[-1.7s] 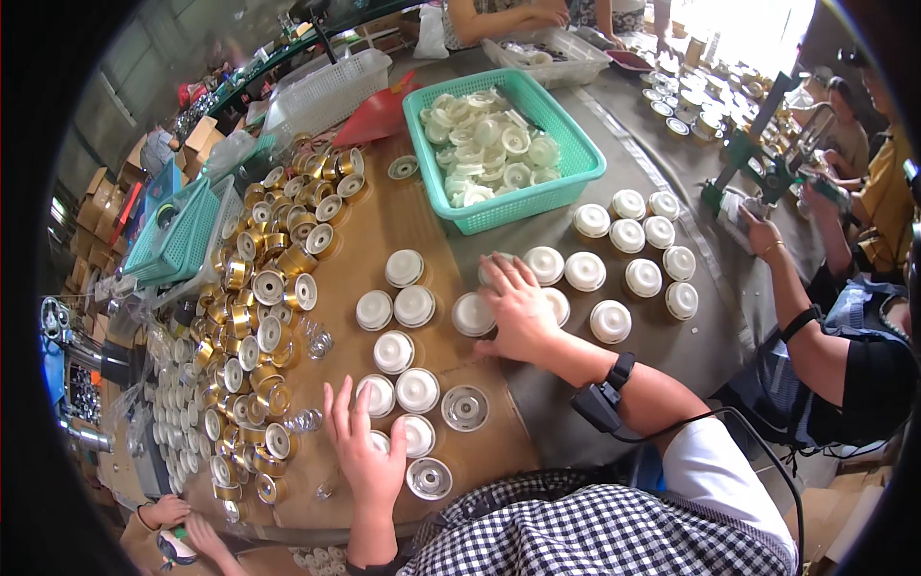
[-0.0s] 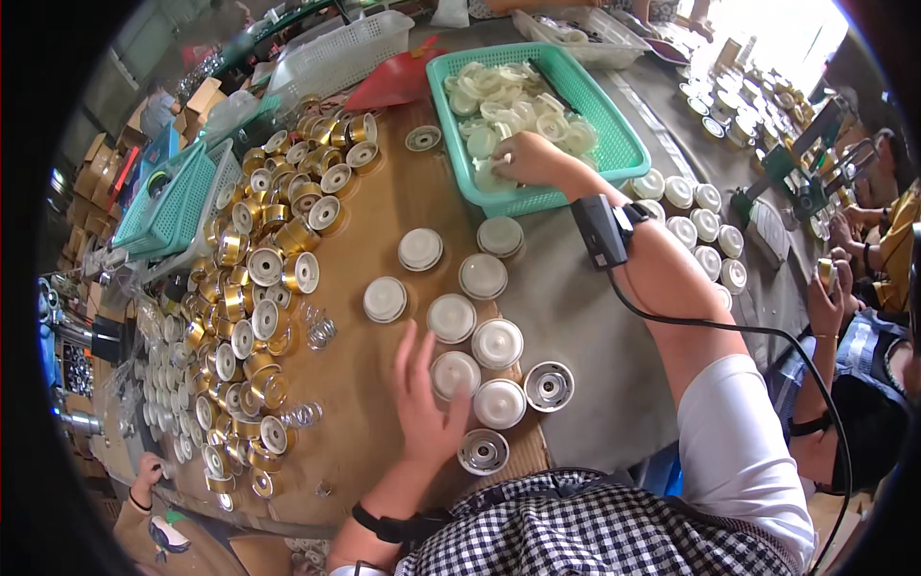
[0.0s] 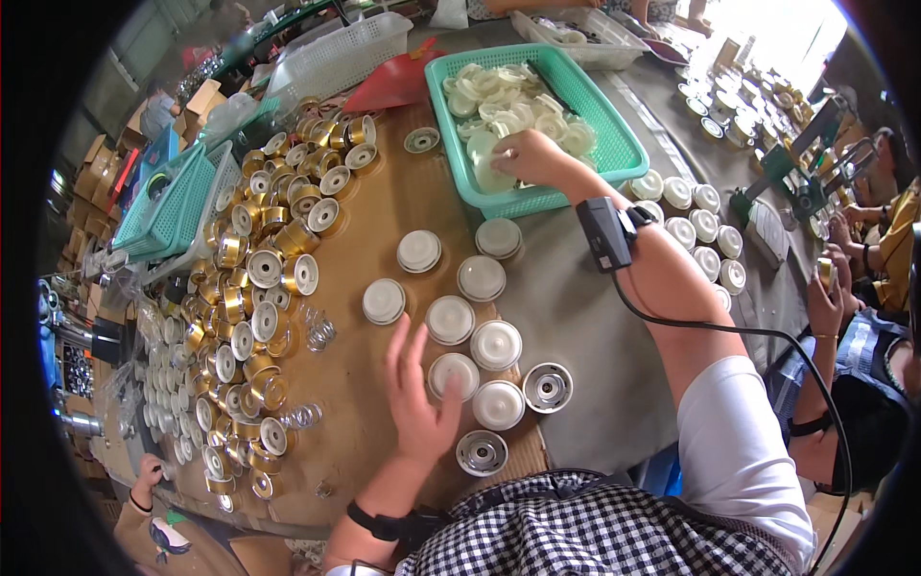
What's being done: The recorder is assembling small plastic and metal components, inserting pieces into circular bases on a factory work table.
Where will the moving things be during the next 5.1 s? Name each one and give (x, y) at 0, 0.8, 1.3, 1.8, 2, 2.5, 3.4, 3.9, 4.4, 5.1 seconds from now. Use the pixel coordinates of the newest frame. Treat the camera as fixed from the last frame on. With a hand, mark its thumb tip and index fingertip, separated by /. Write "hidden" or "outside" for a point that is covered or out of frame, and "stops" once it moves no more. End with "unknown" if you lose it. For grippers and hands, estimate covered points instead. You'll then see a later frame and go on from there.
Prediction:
white-capped round assembly: (419, 251) (419, 251) (419, 251) (419, 251) (419, 251) (419, 251) (419, 251) (419, 251) (503, 264) (639, 240)
white-capped round assembly: (383, 301) (383, 301) (383, 301) (383, 301) (383, 301) (383, 301) (383, 301) (385, 299) (472, 304) (592, 253)
white-capped round assembly: (498, 238) (498, 238) (498, 238) (498, 238) (498, 238) (498, 238) (498, 238) (498, 238) (531, 231) (603, 214)
white-capped round assembly: (481, 276) (481, 276) (481, 276) (481, 276) (481, 276) (481, 276) (481, 276) (481, 276) (552, 272) (672, 253)
white-capped round assembly: (450, 320) (450, 320) (450, 320) (450, 320) (450, 320) (450, 320) (450, 320) (450, 320) (521, 308) (629, 279)
white-capped round assembly: (497, 344) (497, 344) (497, 344) (497, 344) (497, 344) (497, 344) (497, 344) (497, 344) (565, 336) (677, 293)
white-capped round assembly: (498, 405) (498, 405) (498, 405) (498, 405) (498, 405) (498, 405) (498, 405) (498, 405) (560, 394) (655, 321)
white-capped round assembly: (453, 377) (453, 377) (453, 377) (453, 377) (453, 377) (453, 377) (453, 377) (453, 377) (517, 357) (592, 308)
round base with spring: (547, 387) (547, 387) (547, 387) (547, 387) (546, 395) (552, 391) (587, 358) (608, 352) (608, 352) (725, 323)
round base with spring: (482, 454) (482, 454) (482, 454) (482, 454) (484, 452) (482, 450) (564, 408) (574, 390) (605, 397) (687, 336)
white plastic cap: (504, 158) (580, 406) (604, 387) (599, 379) (550, 394) (553, 389) (588, 356) (608, 347) (608, 347) (726, 321)
white plastic cap: hidden (509, 378) (413, 448) (457, 461) (478, 453) (482, 446) (564, 404) (574, 387) (605, 394) (687, 334)
white plastic cap: hidden (515, 420) hidden hidden hidden hidden (422, 493) (422, 493) (422, 493) hidden
left hand: (458, 372)/(423, 325) (510, 386)/(507, 337) (427, 464)/(412, 431) (471, 480)/(449, 441) (488, 478)/(479, 440) (488, 466)/(480, 439) (554, 430)/(566, 405) (370, 251)/(371, 229) (482, 256)/(492, 240) (591, 231)/(576, 206)
right hand: (493, 172)/(491, 155) (570, 380)/(549, 381) (597, 402)/(599, 378) (584, 399)/(594, 353) (544, 404)/(548, 364) (544, 403)/(548, 358) (549, 418)/(556, 361) (471, 489)/(437, 449) (467, 430)/(455, 365) (610, 387)/(581, 332)

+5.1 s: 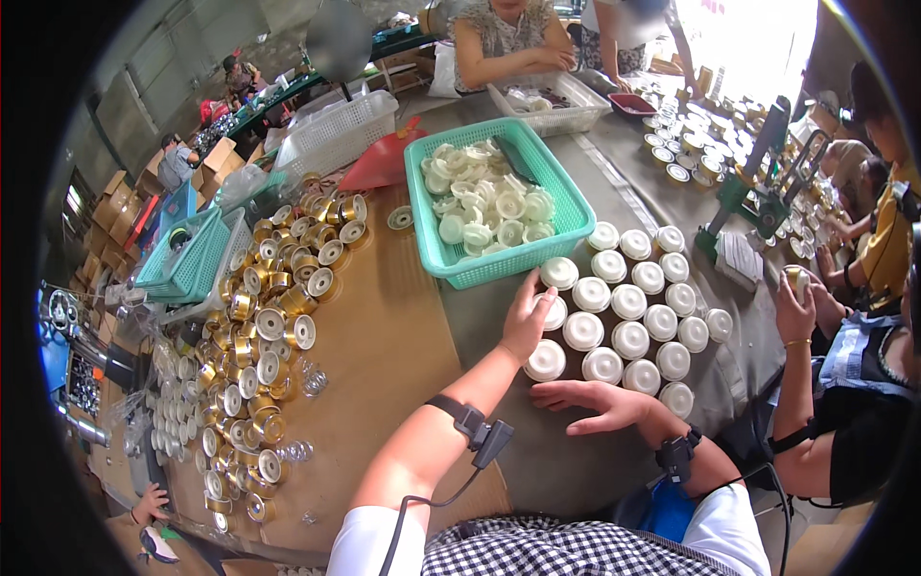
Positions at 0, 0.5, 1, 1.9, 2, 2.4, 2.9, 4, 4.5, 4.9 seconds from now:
white-capped round assembly: (583, 331) (602, 325) (602, 325) hidden hidden hidden hidden hidden hidden hidden
white-capped round assembly: (544, 360) (566, 353) stops
small metal piece: (309, 517) (309, 517) (316, 515) (327, 511) (334, 506) (341, 552) (351, 493) hidden hidden hidden
tangled metal springs: (312, 377) (312, 377) (312, 377) (312, 377) (312, 377) (312, 377) (312, 377) (312, 377) (312, 377) (332, 383)
gold round base: hidden hidden hidden hidden hidden hidden (273, 370) (273, 370) (273, 370) (304, 373)
left hand: (550, 290)/(540, 269) (558, 303)/(541, 277) (336, 508)/(312, 491) (332, 510)/(328, 510) (332, 513)/(332, 512) (339, 556)/(344, 554) (335, 494)/(348, 492) (212, 302)/(214, 294) (276, 356)/(254, 331) (292, 347)/(268, 323)
right hand: (568, 432)/(539, 383) (586, 437)/(563, 389) (427, 527)/(388, 514) (417, 388)/(411, 389) (415, 415)/(412, 412) (409, 423)/(401, 422) (412, 427)/(405, 425) (420, 444)/(412, 441) (406, 432)/(397, 418) (338, 398)/(324, 356)

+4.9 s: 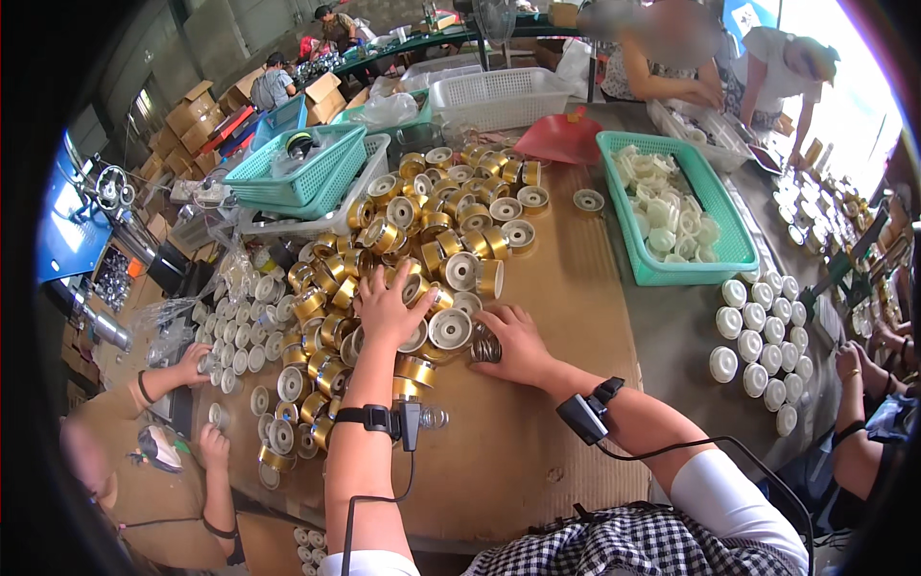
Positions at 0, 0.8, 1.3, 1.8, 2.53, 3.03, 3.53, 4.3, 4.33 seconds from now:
tangled metal springs: (485, 347) (676, 346) (661, 338) stops
gold round base: (449, 328) (623, 406) (629, 411) (636, 434) (645, 471) stops
gold round base: hidden (599, 351) (593, 378) (581, 482) stops
gold round base: hidden (620, 364) (614, 378) (614, 449) stops
gold round base: hidden (542, 419) (542, 419) (542, 419) (542, 419) (542, 419) (542, 419) (542, 419) (557, 449)
gold round base: hidden (457, 357) (457, 357) (457, 357) (453, 356) (506, 340) (531, 370) (536, 376) (537, 385)
gold round base: hidden hidden (502, 311) (532, 316) (532, 316) (550, 347) (517, 409) (517, 409) (510, 417)
gold round base: hidden hidden hidden hidden hidden (438, 380) (480, 368) (493, 348) (499, 352)
left hand: (432, 296)/(403, 263) (601, 365)/(589, 312) (583, 407)/(583, 375) (555, 479)/(549, 453) (449, 361)/(412, 333) (510, 397)/(515, 366) (485, 389)/(489, 375) (491, 350)/(474, 314) (492, 356)/(475, 320)
right hand: (480, 363)/(479, 315) (660, 357)/(685, 320) (607, 413)/(613, 383) (609, 412)/(600, 384) (579, 332)/(606, 341) (556, 373)/(546, 339) (561, 385)/(548, 337) (546, 395)/(529, 354) (548, 401)/(529, 360)

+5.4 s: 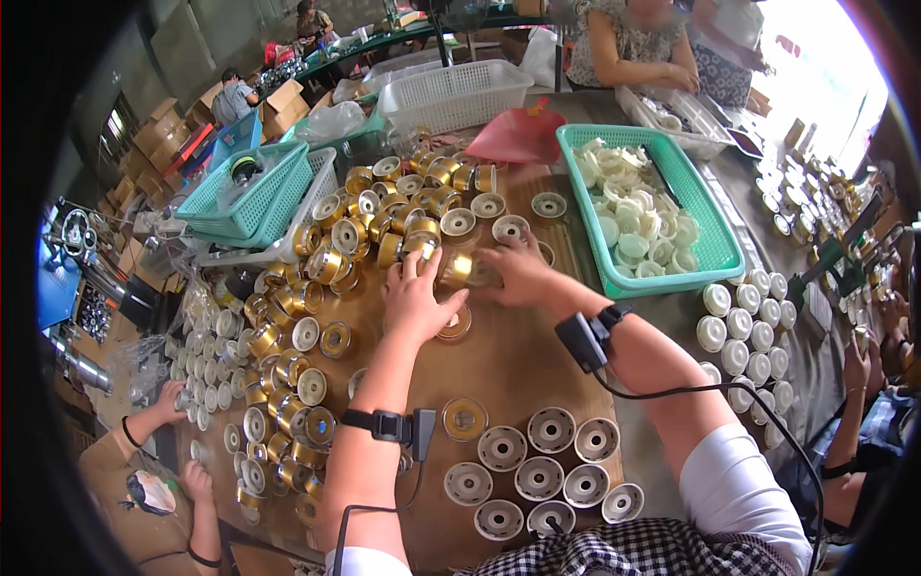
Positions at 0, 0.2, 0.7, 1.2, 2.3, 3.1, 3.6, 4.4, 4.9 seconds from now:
gold round base: (548, 204) (548, 204) (548, 204) (550, 204) (538, 297) hidden hidden hidden hidden
left hand: (464, 298)/(439, 249) (462, 300)/(455, 255) (456, 325)/(456, 311) (438, 380)/(431, 345) (457, 418)/(434, 396) (476, 348)/(472, 322) (517, 364)/(509, 355) (442, 269)/(425, 239) (494, 303)/(484, 262)
right hand: (488, 299)/(477, 254) (494, 332)/(487, 280) (532, 376)/(520, 330) (517, 253)/(536, 205) (517, 336)/(519, 328) (463, 277)/(448, 255) (541, 284)/(537, 272) (514, 224)/(500, 198) (505, 295)/(491, 272)

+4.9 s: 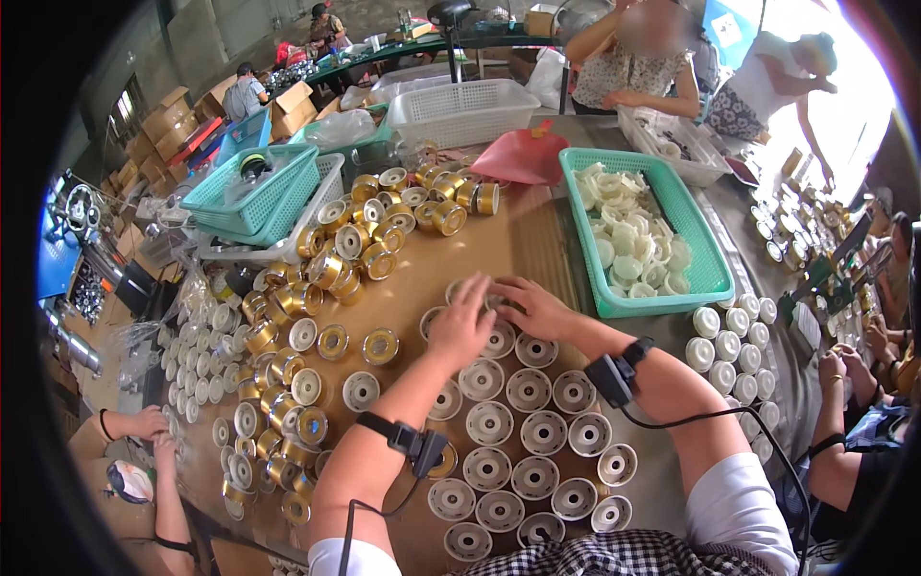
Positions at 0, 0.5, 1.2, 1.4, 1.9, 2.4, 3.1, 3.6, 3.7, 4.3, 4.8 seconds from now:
tangled metal springs: hidden hidden (393, 472) (393, 472) (393, 472) (397, 477) (521, 542) (571, 556) (578, 567) (596, 540) (603, 542)
gold round base: (380, 347) (383, 343) (403, 369) (404, 375) (431, 365) stops
left hand: (492, 316)/(485, 275) (401, 358)/(394, 318) (419, 377)/(399, 361) (408, 386)/(397, 359) (421, 385)/(401, 353) (401, 469)/(377, 434) (505, 536)/(500, 507) (552, 559)/(556, 534) (550, 554)/(562, 544) (586, 542)/(565, 526) (591, 546)/(574, 523)
right hand: (503, 309)/(491, 286) (540, 378)/(527, 350) (433, 474)/(421, 448) (434, 475)/(424, 448) (440, 479)/(439, 455) (463, 478)/(453, 462) (522, 512)/(508, 505) (577, 534)/(567, 521) (583, 537)/(574, 525) (602, 523)/(593, 490) (631, 506)/(601, 512)

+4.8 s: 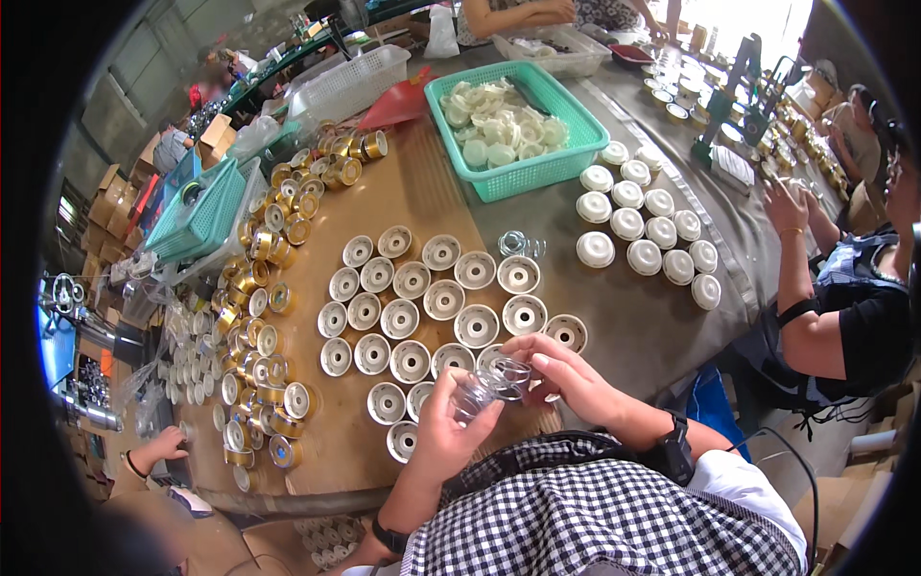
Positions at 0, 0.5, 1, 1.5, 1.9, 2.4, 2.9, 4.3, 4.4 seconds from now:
tangled metal springs: (491, 383) (499, 378) (486, 362) (503, 363) (497, 361) (479, 365) (473, 365) (463, 371) (463, 370)
left hand: (500, 402)/(481, 382) (474, 363)/(490, 375) (480, 342)/(475, 345) (484, 341)/(498, 364) (480, 341)/(499, 366) (496, 372)/(474, 368) (463, 364)/(461, 360) (474, 370)/(444, 359) (473, 367)/(442, 359)
right hand: (532, 353)/(510, 369) (506, 370)/(516, 363) (504, 353)/(502, 328) (513, 340)/(519, 332) (516, 345)/(515, 319) (509, 340)/(492, 333) (515, 366)/(502, 339) (506, 355)/(492, 338) (504, 355)/(488, 343)

